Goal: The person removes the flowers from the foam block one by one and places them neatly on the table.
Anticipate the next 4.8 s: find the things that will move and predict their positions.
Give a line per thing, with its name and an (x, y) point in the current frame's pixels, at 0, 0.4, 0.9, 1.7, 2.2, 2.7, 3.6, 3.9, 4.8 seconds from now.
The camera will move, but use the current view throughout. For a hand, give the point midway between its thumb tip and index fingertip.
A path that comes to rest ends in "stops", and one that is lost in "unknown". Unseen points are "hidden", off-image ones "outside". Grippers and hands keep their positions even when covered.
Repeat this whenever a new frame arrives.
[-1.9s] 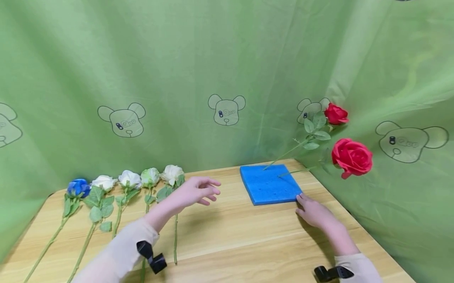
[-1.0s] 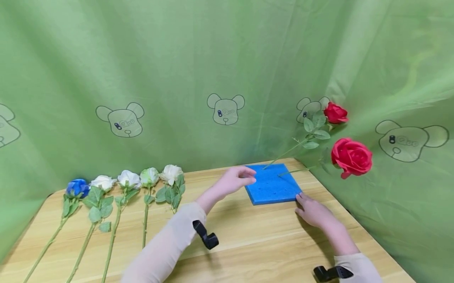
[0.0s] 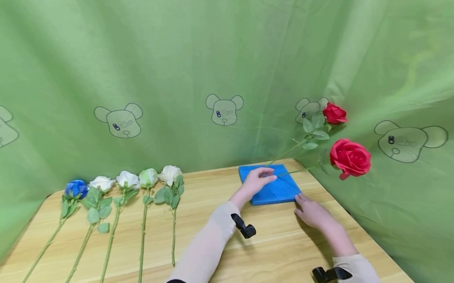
large red rose with few leaves: (329, 164) (329, 164) (329, 164) (324, 163) (288, 147) (258, 135) (250, 127) (250, 127) (251, 138)
left hand: (286, 173) (293, 173) (297, 172) (296, 173) (291, 170) (287, 167) (286, 174) (284, 178) (273, 196)

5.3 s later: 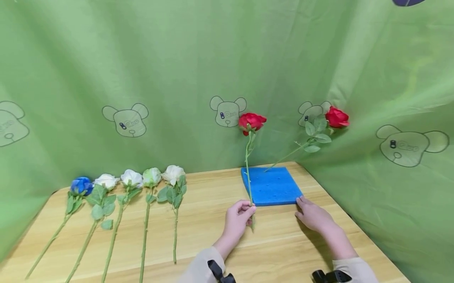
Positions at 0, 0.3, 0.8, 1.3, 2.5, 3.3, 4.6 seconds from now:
large red rose with few leaves: (248, 149) (240, 154) (225, 168) (208, 184) (198, 197) stops
left hand: (266, 205) (259, 210) (246, 220) (232, 226) (219, 228) (219, 207) (270, 178)

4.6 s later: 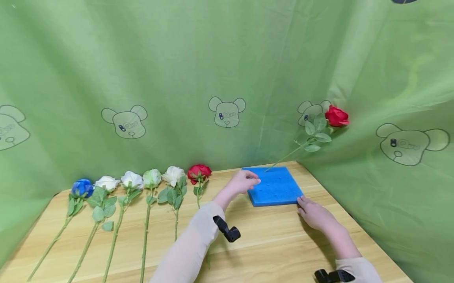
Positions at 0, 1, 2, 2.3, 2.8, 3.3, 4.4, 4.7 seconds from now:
smaller red rose with leafy stem: (314, 138) (314, 138) (312, 137) (312, 137) (312, 138) (310, 137) (297, 132) (292, 128)
left hand: (270, 178) (281, 169) (285, 165) (284, 166) (282, 167) stops

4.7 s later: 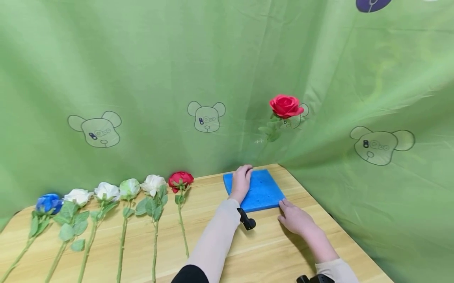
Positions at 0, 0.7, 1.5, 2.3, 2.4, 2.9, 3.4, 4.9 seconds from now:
smaller red rose with leafy stem: (272, 131) (261, 127) (258, 128) (245, 141) (242, 143) (231, 157) (224, 169) (211, 198)
left hand: (263, 167) (263, 172) (268, 188) (257, 207) (253, 209) (248, 223) (246, 233) (240, 240)

